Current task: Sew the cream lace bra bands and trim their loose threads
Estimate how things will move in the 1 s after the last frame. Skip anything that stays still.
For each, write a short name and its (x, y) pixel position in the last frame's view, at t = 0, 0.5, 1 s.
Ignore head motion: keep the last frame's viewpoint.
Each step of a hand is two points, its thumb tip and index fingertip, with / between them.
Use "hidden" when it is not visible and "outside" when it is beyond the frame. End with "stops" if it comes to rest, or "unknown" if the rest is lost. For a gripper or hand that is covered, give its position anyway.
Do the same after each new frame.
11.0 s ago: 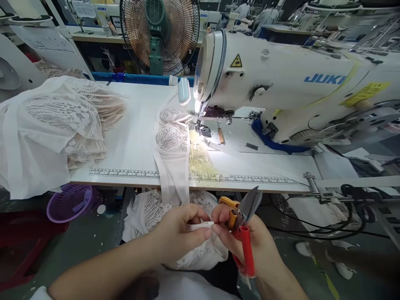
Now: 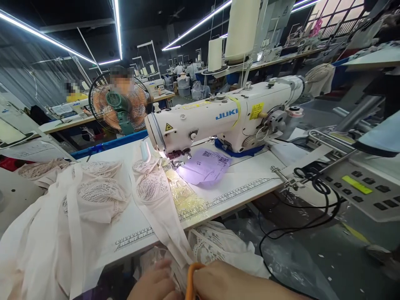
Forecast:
scissors with red and orange handles: (193, 279) (182, 275) (202, 276)
cream lace bra: (156, 265) (159, 275) (162, 282)
right hand: outside outside outside/(215, 290)

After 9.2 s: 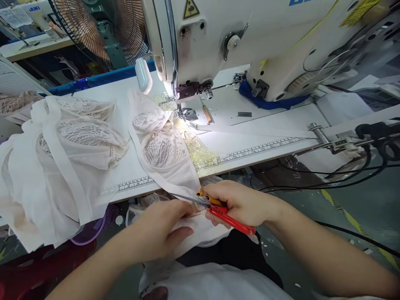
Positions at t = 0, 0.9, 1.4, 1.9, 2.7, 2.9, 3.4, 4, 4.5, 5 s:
scissors with red and orange handles: (216, 208) (210, 200) (209, 205) (236, 243) (228, 241) (249, 240) (229, 220) (256, 210) (226, 238) (237, 235)
cream lace bra: (197, 233) (204, 231) (204, 239) (191, 239) (196, 245) (202, 242) (205, 245) (203, 235) (186, 251) (187, 251)
left hand: (187, 227)/(193, 218) (200, 213)/(193, 216) (206, 216)/(202, 222) (199, 215)/(190, 222) (203, 217)/(194, 225) (204, 219)/(198, 228) (207, 226)/(209, 235) (174, 234)/(176, 238) (162, 238)/(167, 239) (152, 228)/(157, 225)
right hand: (215, 217)/(218, 212) (208, 209)/(218, 197) (209, 214)/(218, 204) (247, 283)/(250, 256) (222, 261)/(239, 255) (228, 244)/(245, 242) (214, 226)/(218, 227) (231, 211)/(236, 209) (215, 235)/(235, 239) (221, 234)/(234, 242)

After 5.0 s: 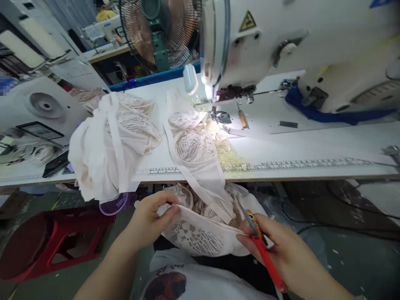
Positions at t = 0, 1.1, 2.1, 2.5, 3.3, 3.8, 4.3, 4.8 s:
scissors with red and orange handles: (258, 237) (289, 203) (235, 238) (228, 246) (267, 186) (300, 150) stops
cream lace bra: (203, 235) (245, 239) (201, 229) (195, 231) (213, 211) (215, 215) (185, 224) (193, 244)
left hand: (175, 206)/(179, 205) (241, 218)/(239, 214) (186, 197)/(183, 193) (176, 216)/(181, 214) (175, 191)/(178, 187) (172, 199)/(177, 196) (152, 214)/(157, 211) (159, 210)/(162, 211)
right hand: (240, 232)/(252, 244) (245, 208)/(256, 209) (219, 236)/(222, 233) (215, 245)/(221, 247) (254, 192)/(272, 199) (268, 160)/(270, 156) (201, 224)/(198, 223) (208, 238)/(217, 239)

